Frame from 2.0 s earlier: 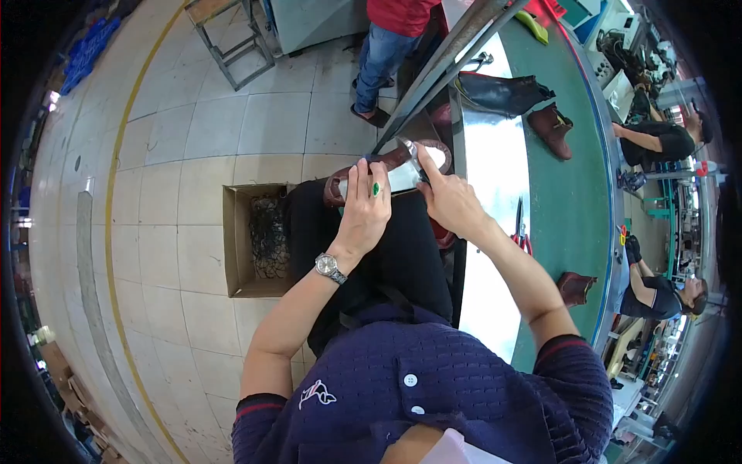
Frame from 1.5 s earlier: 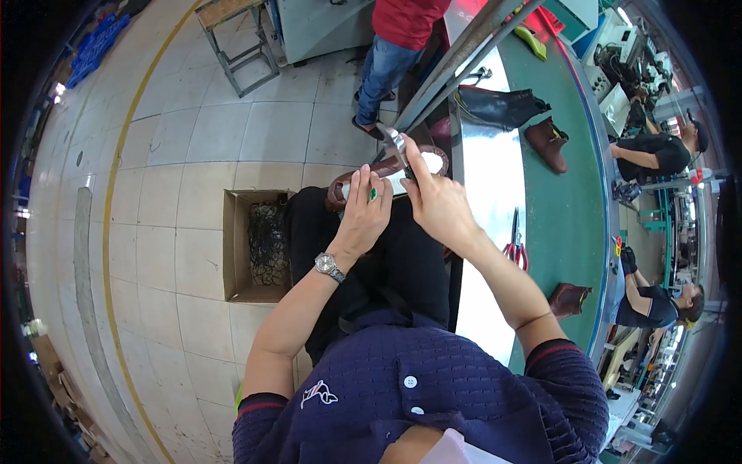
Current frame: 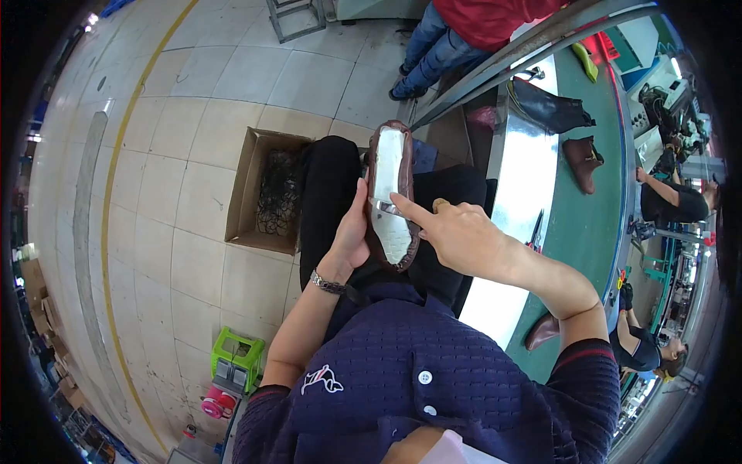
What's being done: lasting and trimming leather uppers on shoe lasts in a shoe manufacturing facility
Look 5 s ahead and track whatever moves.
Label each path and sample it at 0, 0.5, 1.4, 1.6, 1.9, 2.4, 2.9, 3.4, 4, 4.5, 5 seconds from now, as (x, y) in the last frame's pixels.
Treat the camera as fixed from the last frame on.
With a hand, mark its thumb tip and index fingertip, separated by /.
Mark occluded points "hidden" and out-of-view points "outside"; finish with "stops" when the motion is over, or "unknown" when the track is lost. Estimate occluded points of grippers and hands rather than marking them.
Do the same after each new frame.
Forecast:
brown leather ankle boot on a last: (390, 195) (388, 194) (380, 197) (380, 198) (381, 198) (379, 197) (382, 197) (378, 196) (382, 199) (491, 173) (506, 193)
green-handled lasting pliers: (400, 211) (393, 192) (377, 157) (373, 159) (374, 167) (360, 202) (379, 207) (364, 243) (494, 210) (572, 266) (609, 279)
left hand: (360, 180)/(392, 179) (377, 169)/(371, 150) (382, 180)/(375, 154) (383, 188)/(373, 154) (368, 197)/(369, 174) (360, 210)/(368, 185) (364, 218)/(364, 191) (365, 231)/(357, 202) (386, 194)/(374, 162) (472, 229)/(482, 125) (480, 243)/(510, 149)
right hand: (428, 234)/(398, 195) (434, 224)/(403, 183) (412, 188)/(387, 147) (406, 190)/(384, 145) (407, 197)/(386, 151) (404, 217)/(368, 175) (404, 219)/(371, 178) (404, 240)/(359, 205) (434, 224)/(437, 179) (517, 257)/(504, 247) (523, 255)/(503, 261)

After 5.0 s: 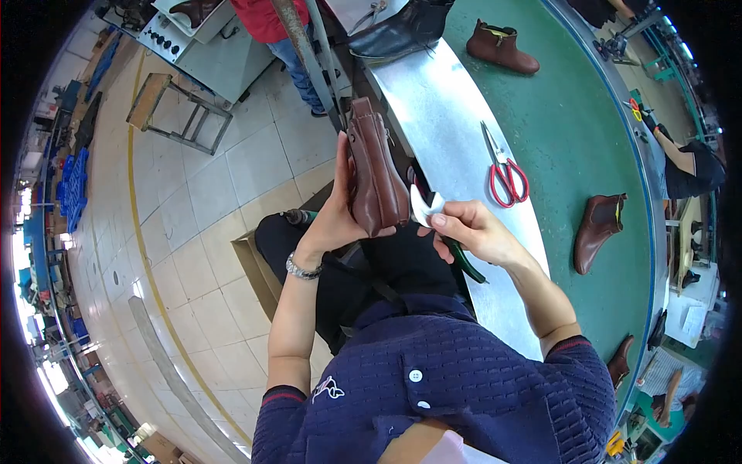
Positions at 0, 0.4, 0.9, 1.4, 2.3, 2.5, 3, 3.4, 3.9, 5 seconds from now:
brown leather ankle boot on a last: (374, 172) (370, 184) (381, 176) (372, 175) (362, 147) (370, 152) (385, 177) (399, 231) (403, 208) (437, 216)
green-handled lasting pliers: (443, 230) (430, 232) (433, 216) (426, 221) (476, 196) (487, 208) stops
left hand: (393, 231)/(341, 134) (399, 237)/(358, 140) (410, 230)/(377, 135) (400, 229)/(345, 132) (396, 203)/(326, 119) (403, 205)/(337, 119) (405, 228)/(352, 153) (394, 245)/(377, 187) (378, 222)/(328, 173) (423, 264)/(444, 245)
right hand: (432, 216)/(425, 233) (414, 225)/(427, 252) (419, 226)/(464, 240) (406, 212)/(447, 248) (477, 207)/(478, 190) (445, 206)/(453, 172) (400, 237)/(409, 179) (417, 289)/(425, 249) (431, 248)/(435, 200) (450, 138)/(421, 131)

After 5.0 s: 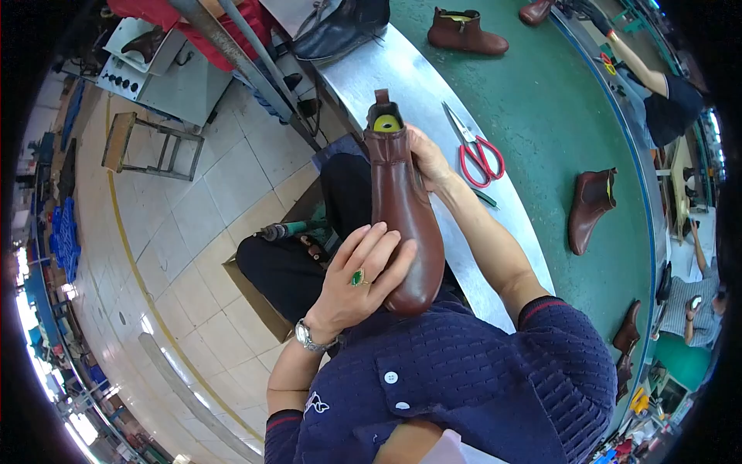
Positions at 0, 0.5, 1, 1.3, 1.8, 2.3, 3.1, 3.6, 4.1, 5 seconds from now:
brown leather ankle boot on a last: (403, 215) (399, 203) (531, 137) (545, 146) (554, 152) stops
brown leather ankle boot on a last: (465, 34) (465, 34) (465, 34) (465, 34) (465, 34) (473, 51) (295, 219) (305, 234) (324, 255) (294, 279)
left hand: (394, 268)/(411, 246) (399, 260)/(413, 240) (440, 278)/(445, 231) outside outside outside/(221, 408) (338, 256)/(266, 184) (340, 271)/(272, 221) (338, 286)/(282, 245) (303, 281)/(286, 261)
right hand: (406, 130)/(377, 127) (395, 189)/(395, 150) (521, 128)/(541, 121) (541, 134)/(560, 138) (471, 53)/(481, 39) (451, 42)/(459, 42) (238, 160)/(277, 158) (282, 170)/(276, 168) (361, 237)/(347, 223) (319, 277)/(313, 261)

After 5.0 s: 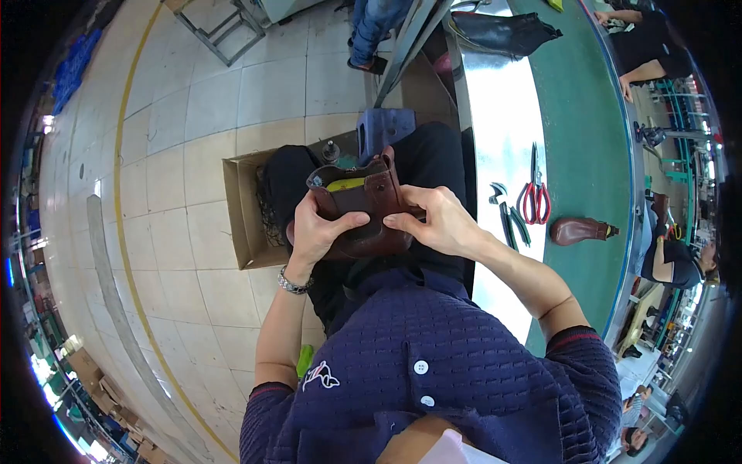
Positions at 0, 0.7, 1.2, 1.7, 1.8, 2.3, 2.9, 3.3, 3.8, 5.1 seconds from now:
brown leather ankle boot on a last: (357, 211) (327, 193) (344, 190) (346, 189) (349, 188) (350, 190) (349, 190) (349, 190) (349, 190) (327, 195)
green-handled lasting pliers: (508, 213) (501, 209) (490, 218) (361, 157) (358, 153) (354, 155) (358, 158) (357, 121) (332, 104) (500, 168)
left hand: (364, 218)/(346, 188) (310, 171)/(356, 174) (301, 164)/(312, 151) (321, 132)/(330, 118) (323, 134)/(332, 120) (328, 140)/(331, 121) (327, 140)/(329, 122) (326, 137)/(328, 124) (327, 142)/(329, 124) (308, 190)/(299, 210)
right hand: (393, 222)/(387, 203) (496, 223)/(512, 203) (492, 209)/(480, 194) (363, 161)/(368, 139) (357, 155)/(365, 136) (359, 175)/(361, 137) (374, 187)/(365, 141) (373, 157)/(361, 107) (352, 149)/(327, 87) (522, 202)/(538, 198)

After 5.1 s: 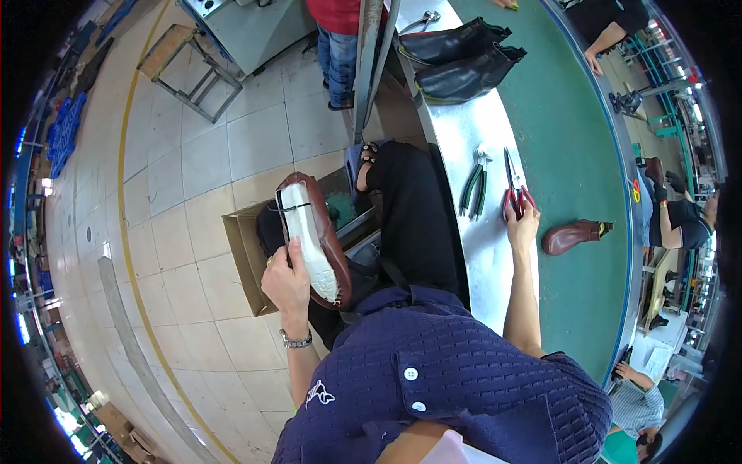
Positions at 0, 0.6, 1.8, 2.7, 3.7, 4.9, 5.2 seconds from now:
brown leather ankle boot on a last: (313, 240) (328, 234) (322, 240) (322, 235) (348, 149) (354, 172) (347, 169)
green-handled lasting pliers: (477, 181) (477, 181) (477, 181) (475, 174) (448, 170) (390, 159) (368, 125)
red-handled scissors: (516, 189) (424, 230) (507, 220) (511, 244) stops
left hand: (295, 239)/(292, 257) (305, 244)/(310, 259) (287, 215)/(285, 217) (315, 251)/(312, 268) (346, 123)/(334, 129) (367, 191)/(350, 153) (369, 185)/(352, 150)
right hand: (507, 206)/(523, 199) (471, 228)/(445, 232) (510, 225)/(523, 220) (469, 171)/(493, 160) (442, 172)/(438, 146) (406, 180)/(388, 145) (388, 148)/(374, 109)

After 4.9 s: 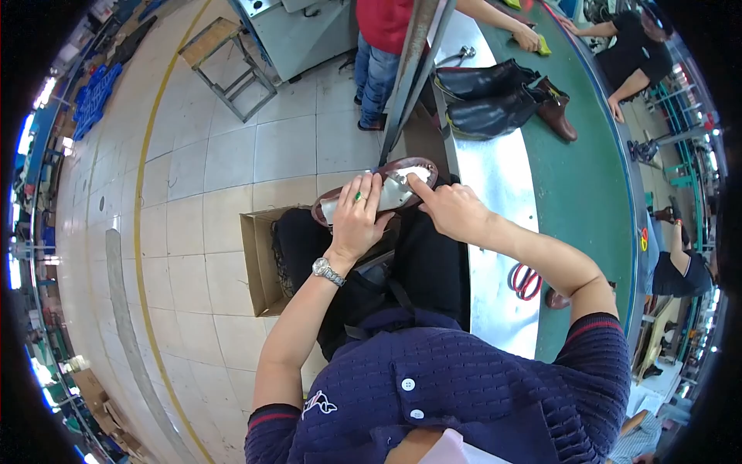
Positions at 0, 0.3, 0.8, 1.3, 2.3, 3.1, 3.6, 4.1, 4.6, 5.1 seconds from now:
brown leather ankle boot on a last: (378, 193) (372, 189) (372, 186) (366, 187) (375, 179) (370, 179) (366, 179) (366, 177) (370, 197) (328, 246)
green-handled lasting pliers: (415, 186) (403, 151) (413, 135) (405, 157) (416, 190) (381, 146) (364, 167) (354, 182) (377, 136) (370, 245)
left hand: (387, 213)/(377, 175) (390, 207)/(379, 172) (391, 204)/(376, 172) (390, 199)/(374, 170) (365, 190)/(355, 168) (361, 207)/(350, 176) (363, 208)/(347, 181) (350, 215)/(331, 188) (342, 223)/(340, 192) (306, 253)/(306, 249)
right hand: (426, 208)/(414, 172) (414, 175)/(406, 136) (418, 170)/(411, 131) (415, 177)/(401, 139) (406, 198)/(397, 165) (390, 191)/(376, 151) (381, 195)/(364, 151) (371, 203)/(354, 164) (390, 165)/(379, 131) (381, 268)/(366, 233)

